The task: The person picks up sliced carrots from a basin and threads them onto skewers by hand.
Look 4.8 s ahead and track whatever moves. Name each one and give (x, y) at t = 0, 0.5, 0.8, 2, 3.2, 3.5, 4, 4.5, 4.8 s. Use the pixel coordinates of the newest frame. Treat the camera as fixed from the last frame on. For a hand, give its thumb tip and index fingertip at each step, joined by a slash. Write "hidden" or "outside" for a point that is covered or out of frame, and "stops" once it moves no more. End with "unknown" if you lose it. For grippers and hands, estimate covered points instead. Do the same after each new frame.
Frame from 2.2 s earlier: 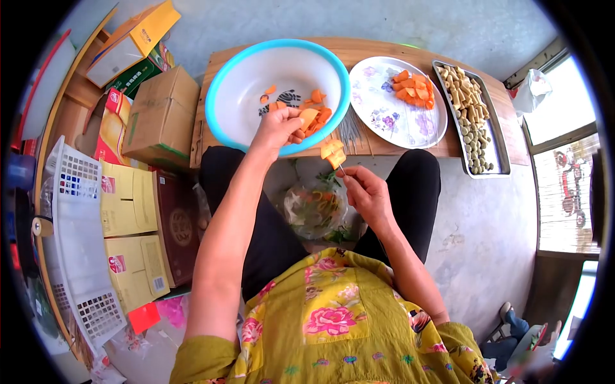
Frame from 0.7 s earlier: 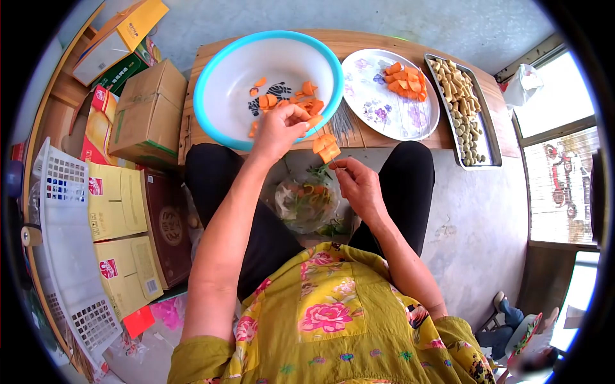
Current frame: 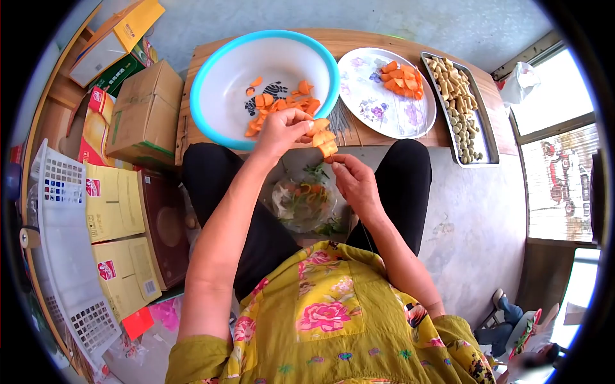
right hand: (334, 167)/(327, 164) (334, 167)/(325, 162) (334, 166)/(326, 160) (334, 167)/(326, 161) (337, 169)/(334, 159) (341, 170)/(336, 160) (346, 168)/(340, 158) stops

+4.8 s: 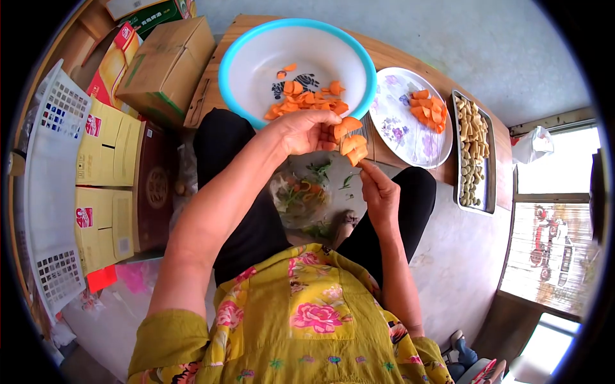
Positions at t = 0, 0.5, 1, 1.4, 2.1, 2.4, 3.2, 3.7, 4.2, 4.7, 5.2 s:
metal skewer with carrot slices: (358, 159) (355, 156) (349, 152) (348, 148) (343, 144) (347, 144) (355, 157) (369, 161) (370, 162) (372, 164) (366, 167)
half-round carrot slice: (348, 126) (347, 122) (344, 120) (343, 117) (343, 110) (348, 117) (352, 128) (369, 135) (371, 136) (373, 139) (366, 142)
left hand: (339, 117)/(345, 119) (337, 113)/(348, 114) (336, 111)/(345, 112) (333, 108)/(342, 111) (340, 110)/(341, 110) (343, 113)/(344, 115) (354, 136)/(354, 124) (320, 77)/(320, 77) (297, 97)/(293, 96) (298, 100)/(299, 97) (306, 108)/(310, 107)
right hand: (363, 175)/(359, 164) (359, 170)/(351, 162) (352, 164)/(345, 156) (350, 160)/(344, 155) (345, 158)/(337, 157) (348, 150)/(340, 151) (357, 166)/(350, 163) (369, 170)/(362, 169) (371, 171)/(364, 170) (373, 173)/(366, 173) (367, 177)/(360, 175)

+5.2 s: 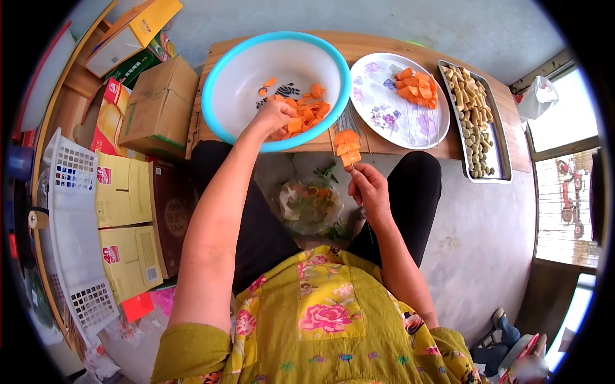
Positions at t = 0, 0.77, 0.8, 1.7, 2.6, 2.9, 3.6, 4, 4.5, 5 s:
metal skewer with carrot slices: (352, 162) (333, 166) (333, 166) (330, 167) (336, 165) (334, 163) (330, 161) (324, 150) (390, 97) (406, 92)
half-round carrot slice: (346, 137) (324, 138) (324, 138) (321, 140) (326, 140) (325, 138) (320, 134) (309, 120) (383, 75) hidden
squarish carrot slice: (294, 124) (302, 109) (303, 109) (310, 117) (311, 119) (310, 119) (310, 120) (299, 105) (378, 62) (394, 66)
left hand: (287, 118)/(292, 116) (293, 110)/(296, 106) (293, 110)/(296, 106) (307, 114)/(309, 114) (304, 113)/(308, 112) (304, 113)/(308, 112) (307, 114)/(310, 113) (297, 104)/(301, 102) (295, 96)/(302, 98) (308, 101)/(312, 101)
right hand: (355, 172)/(348, 171) (338, 175)/(331, 176) unknown

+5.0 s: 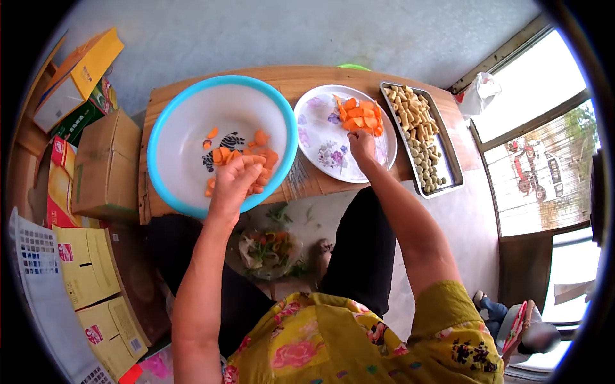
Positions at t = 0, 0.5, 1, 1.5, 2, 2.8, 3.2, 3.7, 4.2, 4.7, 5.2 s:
metal skewer with carrot slices: (352, 127) (343, 129) (341, 136) (341, 136) (341, 136) (341, 136) (341, 136) (341, 136) (341, 136) (341, 136) hidden
thin metal skewer: hidden hidden hidden hidden (301, 186) (276, 226) (288, 247) (314, 232) (320, 232) (298, 238) hidden
left hand: (258, 165)/(262, 163) (264, 164)/(267, 163) (263, 165)/(267, 162) (256, 164)/(260, 164) (260, 165)/(264, 164) (254, 165)/(264, 170) (272, 180)/(279, 189) (237, 168)/(234, 169) (232, 179)/(231, 181) (250, 177)/(253, 173) (254, 182)/(257, 178)
right hand: (350, 135)/(350, 136) (344, 139)/(345, 138) (311, 181)/(315, 180) (294, 176)/(305, 173) (303, 185)/(305, 190) (299, 279)/(300, 283) (291, 238)/(283, 233) (314, 227)/(304, 227) (321, 233)/(311, 233) (294, 231)/(284, 227) unknown

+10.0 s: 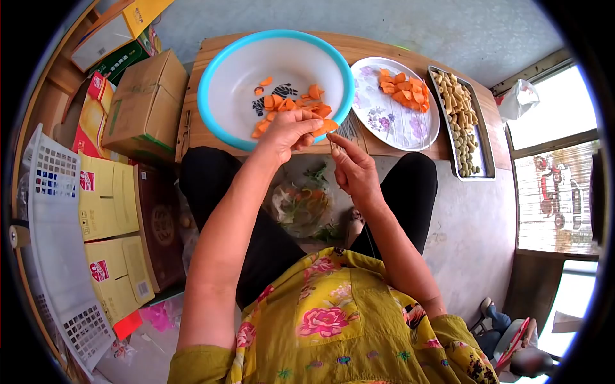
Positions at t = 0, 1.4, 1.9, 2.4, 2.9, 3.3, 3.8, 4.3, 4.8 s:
thin metal skewer: (350, 180) (352, 178) (350, 176) (357, 171) (365, 179) (369, 180) (359, 179) (352, 181) (353, 181)
half-moon carrot slice: (326, 127) (332, 129) (320, 116) (347, 142) (359, 158) (364, 160) (348, 156) (341, 156) (341, 158)
left hand: (321, 120)/(320, 121) (322, 120)/(325, 127) (313, 111)/(312, 117) (302, 103)/(305, 106) (306, 117)/(310, 116) (312, 112)/(312, 106) (314, 107)/(317, 98) (314, 113)/(317, 107) (317, 113)/(319, 111)
right hand: (336, 151)/(330, 137) (344, 157)/(336, 139) (345, 156)/(338, 145) (354, 150)/(351, 154) (366, 166)/(361, 169) (371, 168)/(367, 171) (358, 165)/(353, 168) (348, 166)/(345, 168) (347, 164)/(344, 162)

